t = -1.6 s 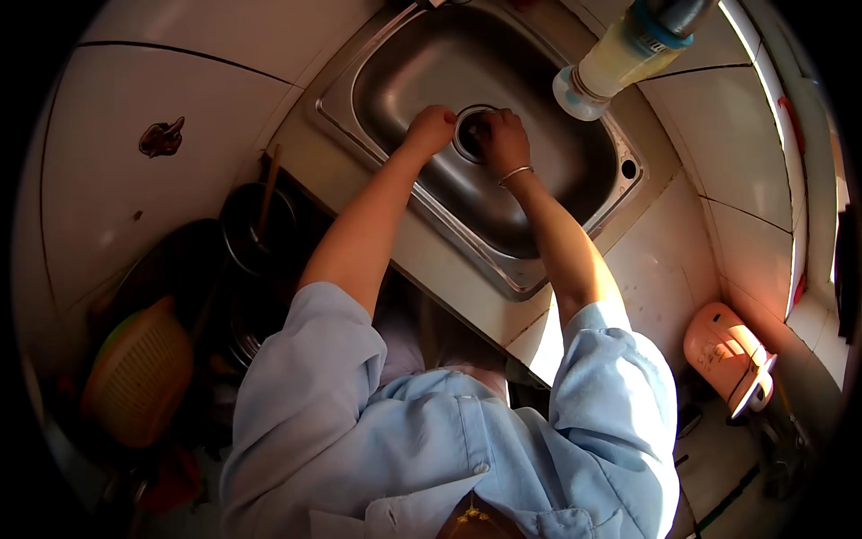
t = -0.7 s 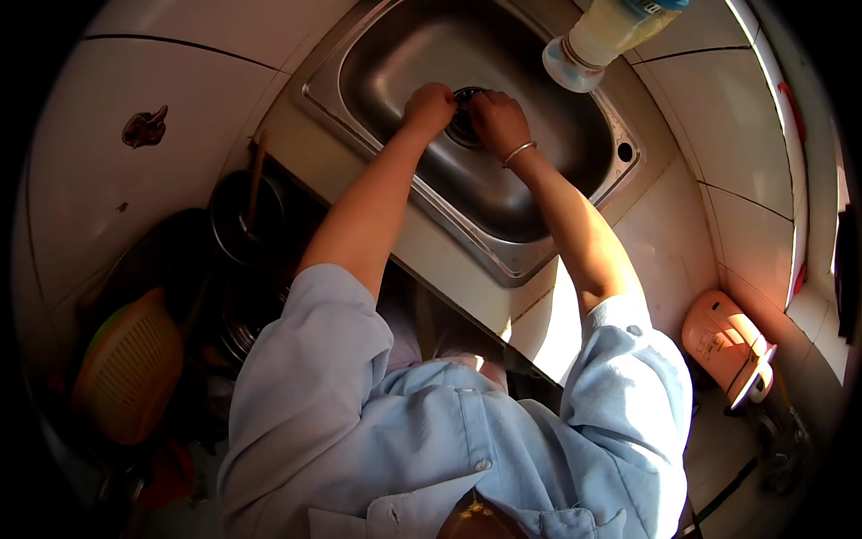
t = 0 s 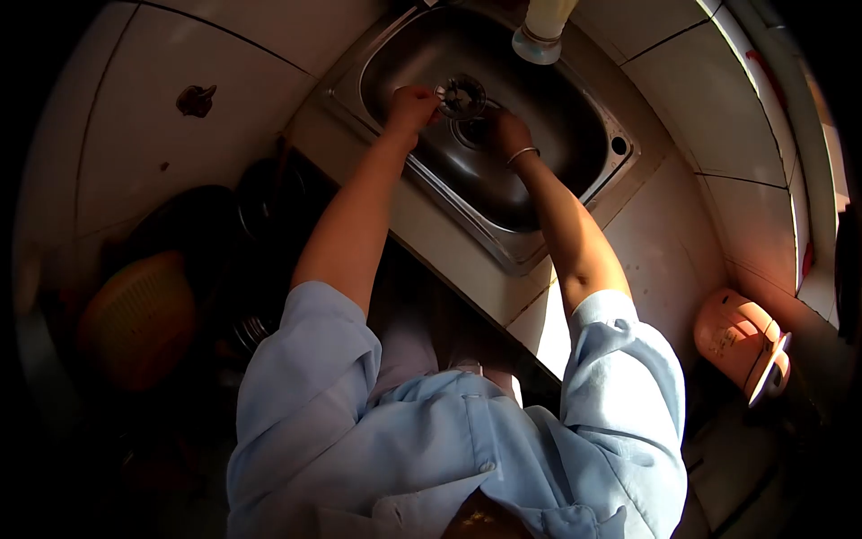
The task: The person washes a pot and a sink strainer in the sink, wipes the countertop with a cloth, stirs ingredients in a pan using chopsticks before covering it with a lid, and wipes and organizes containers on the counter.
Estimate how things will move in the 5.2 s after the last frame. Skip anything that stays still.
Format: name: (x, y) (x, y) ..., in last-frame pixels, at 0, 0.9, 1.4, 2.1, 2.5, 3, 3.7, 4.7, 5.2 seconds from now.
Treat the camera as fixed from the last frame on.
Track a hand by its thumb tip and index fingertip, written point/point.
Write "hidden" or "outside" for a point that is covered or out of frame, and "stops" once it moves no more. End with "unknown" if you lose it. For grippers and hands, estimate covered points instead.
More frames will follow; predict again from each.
left hand: (440, 96)/(440, 101) (433, 101)/(431, 99) (434, 99)/(435, 99) (437, 102)/(437, 100) (432, 103)/(432, 102) (431, 97)/(431, 98) (444, 97)/(445, 94) (465, 122)/(466, 125) (467, 90)/(469, 84)
right hand: (490, 124)/(486, 118) (470, 93)/(471, 92) (486, 128)/(481, 119) (463, 93)/(461, 86) (479, 130)/(482, 120) (475, 127)/(475, 122) (473, 76)/(474, 72) (497, 99)/(499, 94) (488, 122)/(486, 118)

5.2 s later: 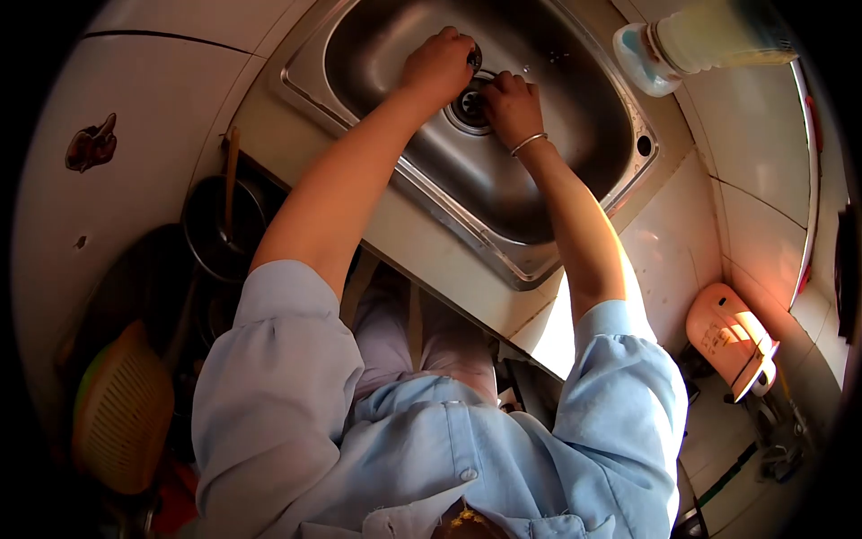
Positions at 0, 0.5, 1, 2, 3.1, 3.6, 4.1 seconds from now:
round metal sink strainer: (470, 55) (461, 54) (468, 54) (444, 57) (594, 335) (562, 419) hidden
left hand: (468, 63)/(469, 56) (461, 63)/(457, 58) (458, 51)/(457, 49) (419, 56)/(413, 52) (586, 343)/(589, 339) (562, 418)/(563, 414) (520, 348)/(522, 344)
right hand: (489, 101)/(487, 96) (486, 96)/(485, 95) (480, 55)/(483, 48) (458, 23)/(460, 18) (594, 343)/(598, 333) (557, 425)/(564, 412) (542, 354)/(543, 354)

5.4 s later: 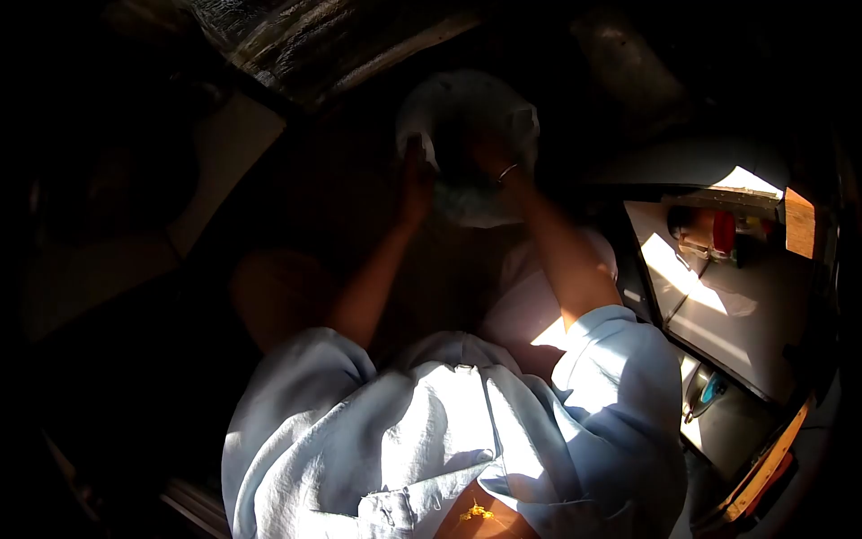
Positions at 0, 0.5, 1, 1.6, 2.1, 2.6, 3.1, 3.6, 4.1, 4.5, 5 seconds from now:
round metal sink strainer: hidden hidden (536, 143) hidden (45, 297) (38, 301) stops
left hand: (427, 173)/(415, 140) (415, 180)/(405, 149) (502, 106)/(501, 124) unknown
right hand: (462, 140)/(461, 139) (489, 130)/(489, 124) (610, 107)/(547, 82) unknown

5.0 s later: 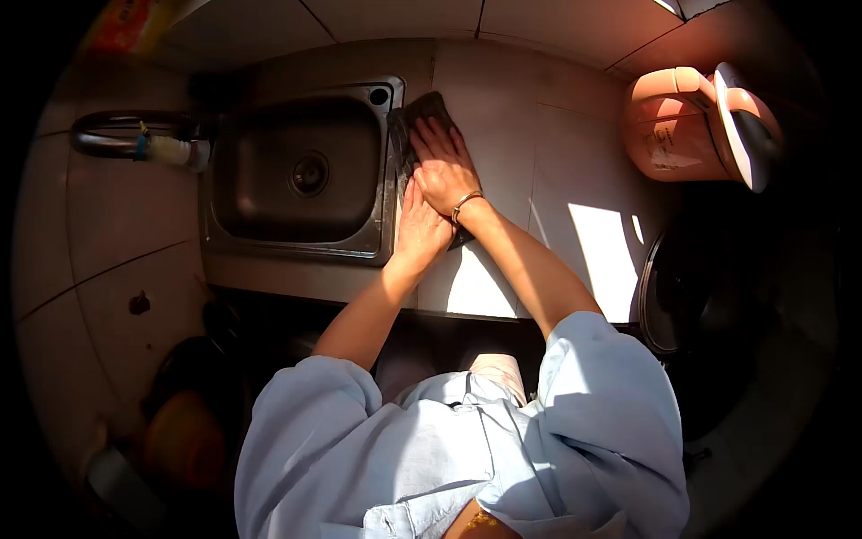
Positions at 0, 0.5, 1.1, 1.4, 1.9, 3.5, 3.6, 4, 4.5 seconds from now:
gray-brown striped cloth: (424, 151) (505, 128) (374, 220) (257, 255) (236, 264) hidden (294, 89) (277, 71) (379, 56)
left hand: (457, 213)/(451, 177) (509, 181)/(510, 162) (391, 283)/(383, 257) (288, 285)/(264, 272) (269, 277)/(245, 272) (239, 164)/(243, 152) (269, 111)/(258, 98) (278, 117)/(262, 97) (382, 107)/(380, 86)
right hand: (418, 164)/(415, 132) (508, 130)/(505, 111) (354, 248)/(343, 217) (251, 278)/(233, 254) (238, 286)/(220, 285) (238, 153)/(233, 146) (260, 95)/(250, 88) (259, 98)/(257, 84) (355, 66)/(357, 63)

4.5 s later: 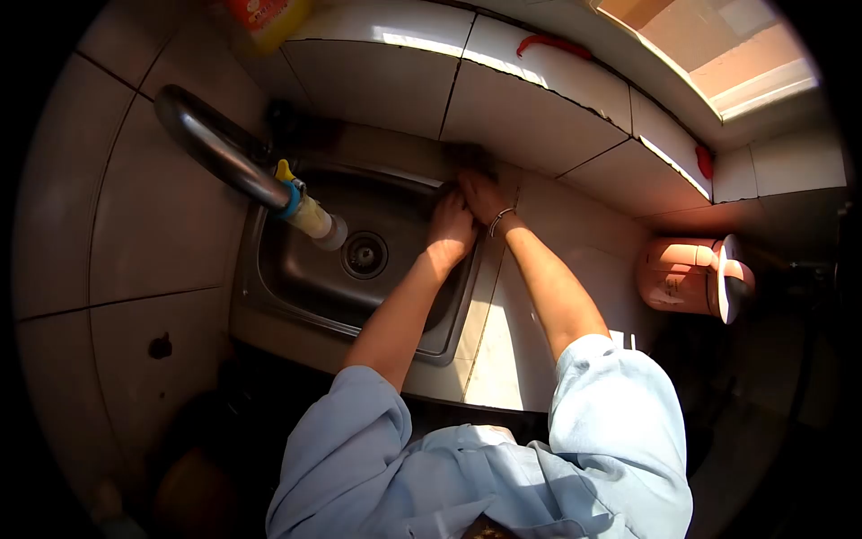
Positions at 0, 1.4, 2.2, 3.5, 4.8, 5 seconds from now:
gray-brown striped cloth: (467, 164) (538, 140) (527, 158) (573, 225) (570, 357) (570, 357)
left hand: (473, 224)/(475, 202) (547, 150)/(554, 136) (538, 170)/(542, 166) (580, 234)/(572, 224) (609, 396)/(624, 382) (626, 423)/(629, 413)
right hand: (460, 176)/(456, 170) (537, 170)/(554, 148) (535, 175)/(534, 162) (566, 242)/(576, 217) (608, 392)/(606, 381) (635, 419)/(627, 405)

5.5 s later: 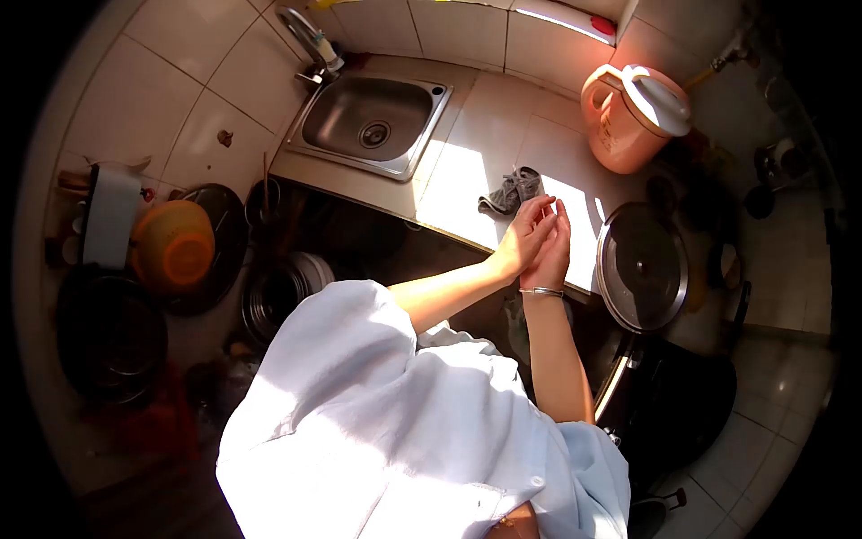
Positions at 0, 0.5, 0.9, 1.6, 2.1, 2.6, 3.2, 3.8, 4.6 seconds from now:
pair of wooden chopsticks: (265, 182) (265, 182) (270, 175) (447, 156) (679, 456) (699, 451) (693, 438) (685, 459) (685, 451)
left hand: (552, 219)/(551, 201) (277, 172)/(285, 163) (273, 192)/(267, 187) (413, 165)/(426, 154) (676, 419)/(707, 416) (682, 413)/(695, 413) (625, 254)/(645, 242) (597, 241)/(590, 220) (663, 400)/(681, 394)
right hand: (562, 219)/(556, 198) (283, 166)/(283, 164) (263, 168)/(271, 169) (423, 142)/(419, 156) (685, 465)/(688, 455) (704, 452)/(707, 447) (700, 440)/(701, 434) (694, 467)/(694, 459) (695, 456)/(693, 449)

